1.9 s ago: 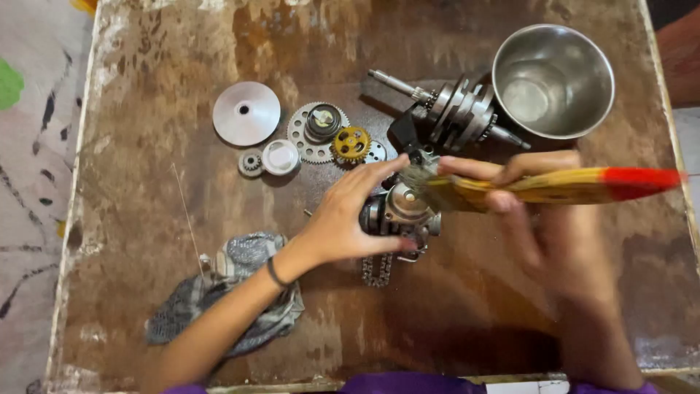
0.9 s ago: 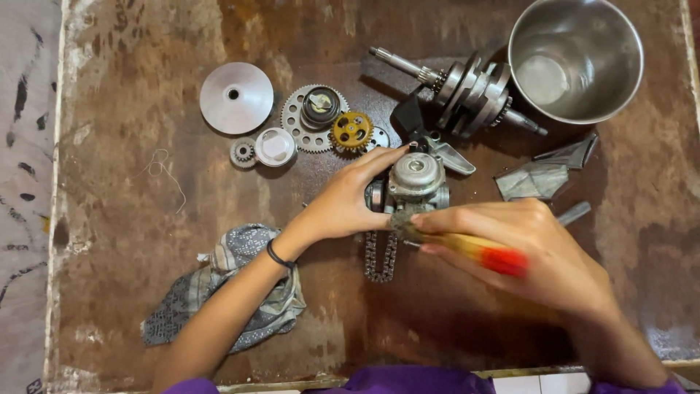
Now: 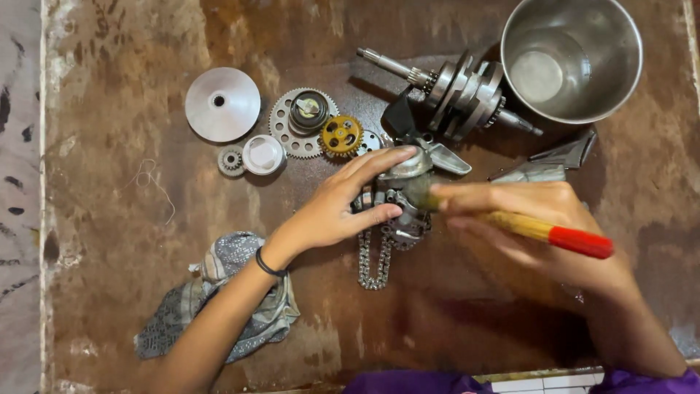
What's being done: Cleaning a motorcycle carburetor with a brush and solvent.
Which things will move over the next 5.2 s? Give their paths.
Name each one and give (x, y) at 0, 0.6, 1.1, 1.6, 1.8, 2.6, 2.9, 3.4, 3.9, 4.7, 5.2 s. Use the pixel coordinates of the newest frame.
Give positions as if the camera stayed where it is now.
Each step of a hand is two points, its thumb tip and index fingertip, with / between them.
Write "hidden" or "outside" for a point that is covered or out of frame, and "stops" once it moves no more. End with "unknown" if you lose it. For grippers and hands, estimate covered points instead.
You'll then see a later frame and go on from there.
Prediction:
yellow paintbrush with red tip: (509, 221) (521, 204) (496, 245) (505, 213) (504, 208) (486, 238) (489, 241) (496, 238) (504, 210) (510, 224) (528, 212)
silver metal carburetor: (400, 195) (404, 190) (400, 192) (390, 190) (387, 191) (385, 189) (383, 186) (383, 186) (387, 191) stops
left hand: (400, 217)/(409, 152) (404, 214)/(409, 150) (398, 214)/(407, 148) (386, 209)/(390, 145) (386, 210)/(387, 146) (384, 210)/(390, 146) (378, 210)/(390, 147) (373, 212)/(389, 149) (386, 213)/(390, 148) (389, 217)/(395, 151) (390, 218)/(396, 153)
right hand: (462, 228)/(449, 204) (472, 205)/(457, 188) (452, 232)/(436, 223) (448, 219)/(442, 198) (452, 204)/(446, 191) (436, 231)/(423, 184) (438, 226)/(424, 192) (445, 217)/(424, 194) (453, 193)/(436, 171) (456, 208)/(443, 190) (468, 198)/(455, 179)

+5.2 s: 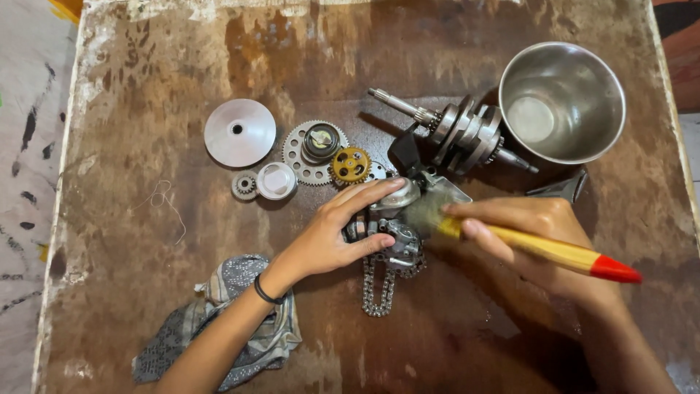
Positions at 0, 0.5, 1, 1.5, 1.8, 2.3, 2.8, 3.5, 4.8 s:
yellow paintbrush with red tip: (523, 243) (514, 242) (505, 244) (506, 236) (518, 226) (510, 224) (490, 263) (594, 85) hidden
left hand: (393, 246)/(399, 184) (393, 246)/(399, 184) (391, 240)/(388, 170) (393, 244)/(383, 167) (393, 245)/(381, 165) (396, 247)/(379, 161) (395, 249)/(378, 163) (393, 248)/(379, 165) (393, 253)/(380, 171)
right hand: (466, 228)/(454, 210) (462, 225)/(447, 207) (456, 220)/(442, 204) (458, 210)/(450, 201) (473, 194)/(467, 181) (467, 193)/(455, 179) (447, 236)/(437, 214) (563, 85)/(572, 94) unknown

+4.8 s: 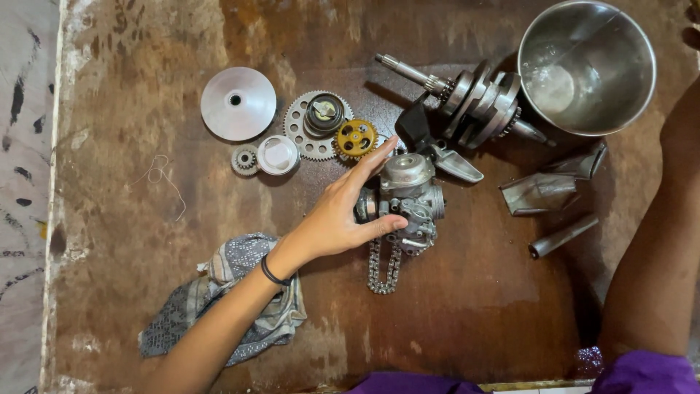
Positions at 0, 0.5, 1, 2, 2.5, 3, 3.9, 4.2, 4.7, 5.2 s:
yellow paintbrush with red tip: hidden hidden (616, 86) (522, 223) (529, 224) (550, 237) (545, 200) (551, 191) (527, 219) (555, 217)
left hand: (403, 227)/(391, 140) (405, 226)/(393, 142) (409, 229)/(390, 136) (406, 230)/(400, 152) (405, 231)/(398, 154) (406, 230)/(401, 154) (405, 229)/(398, 154) (405, 230)/(399, 155) (405, 227)/(398, 152) (405, 233)/(401, 158)

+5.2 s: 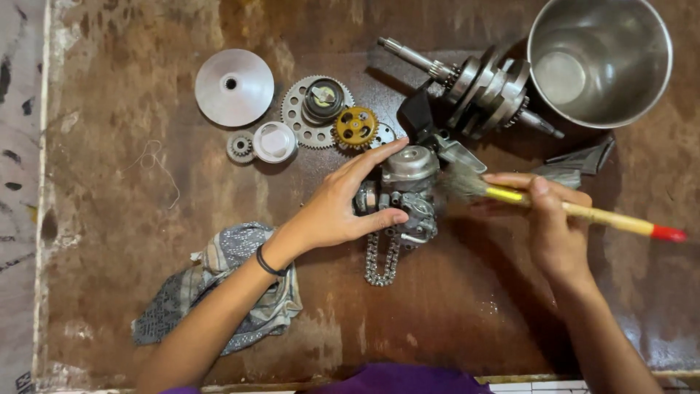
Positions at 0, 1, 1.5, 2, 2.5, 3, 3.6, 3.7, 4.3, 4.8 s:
yellow paintbrush with red tip: (563, 208) (437, 80) (457, 133) (421, 115) (473, 138) (423, 164) (445, 161) (433, 193) (423, 163) (405, 162)
left hand: (404, 222)/(402, 142) (418, 238)/(416, 171) (416, 232)/(402, 144) (423, 237)/(405, 144) (422, 239)/(397, 144) (421, 238)/(401, 139) (422, 239)/(398, 140) (420, 240)/(399, 141) (421, 238)/(402, 141) (421, 240)/(408, 140)
right hand: (534, 178)/(490, 180) (406, 125)/(412, 116) (423, 195)/(412, 166) (406, 153)/(416, 126) (434, 181)/(427, 158) (426, 194)/(405, 165) (434, 204)/(422, 177) (430, 217)/(409, 183) (422, 202)/(405, 168) (417, 199)/(402, 170)

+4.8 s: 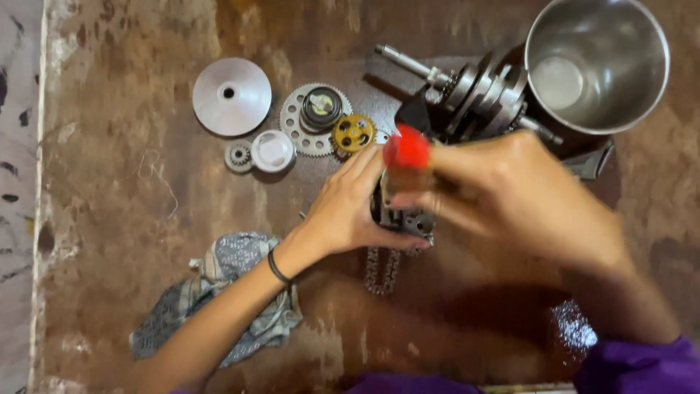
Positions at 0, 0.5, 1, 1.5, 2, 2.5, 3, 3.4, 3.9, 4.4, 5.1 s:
yellow paintbrush with red tip: (405, 166) (449, 92) (452, 97) (414, 149) (415, 119) (404, 137) (434, 112) (429, 100) (421, 109) (423, 122) (339, 210)
silver metal carburetor: (405, 208) (411, 190) (409, 189) (399, 206) (403, 203) (398, 205) (407, 199) (411, 194) (408, 198) (405, 205) (408, 165)
left hand: (422, 245)/(406, 145) (422, 244)/(394, 143) (421, 243)/(395, 144) (417, 241)/(396, 147) (421, 239)/(403, 140) (416, 238)/(409, 151) (422, 243)/(405, 147) (419, 241)/(389, 144) (423, 244)/(407, 144) (421, 244)/(406, 146) (403, 231)/(390, 150)
right hand: (417, 203)/(402, 174) (430, 151)/(429, 130) (436, 158)/(428, 131) (408, 207)/(400, 184) (403, 188)/(409, 163) (397, 199)/(393, 174) (409, 186)/(403, 166) (408, 159)/(406, 135) (405, 172)/(402, 147) (412, 191)/(411, 168) (382, 214)/(387, 191)

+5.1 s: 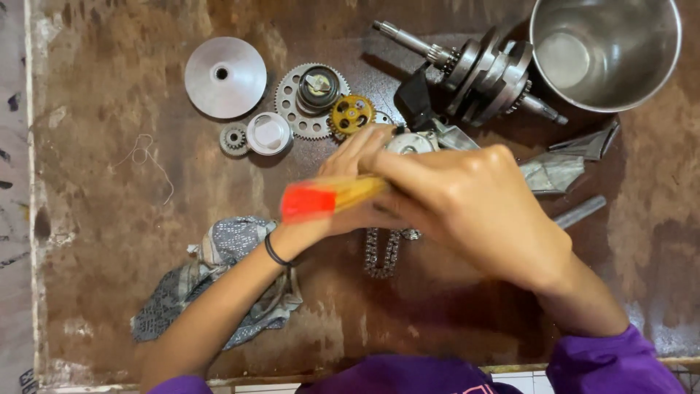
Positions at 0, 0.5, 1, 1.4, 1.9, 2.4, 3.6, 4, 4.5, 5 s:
yellow paintbrush with red tip: (341, 195) (444, 227) (490, 240) (500, 220) (505, 287) (502, 289) (400, 105) (412, 137) (428, 83) (410, 83)
silver metal carburetor: (411, 151) (411, 172) (411, 174) (412, 175) (412, 176) (413, 177) (409, 191) (405, 194) (413, 181) (414, 181)
left hand: (406, 218)/(394, 135) (418, 229)/(396, 133) (415, 232)/(396, 133) (417, 232)/(397, 134) (414, 230)/(397, 133) (409, 230)/(394, 133) (421, 229)/(407, 131) (419, 232)/(397, 126) (425, 232)/(408, 128) (424, 232)/(403, 130)
right hand: (386, 200)/(391, 176) (442, 239)/(421, 196) (440, 238)/(433, 204) (455, 226)/(450, 193) (443, 245)/(442, 215) (448, 254)/(442, 229) (411, 175)/(406, 150) (407, 182)/(405, 166) (407, 126)/(408, 102) (402, 123)/(411, 103)

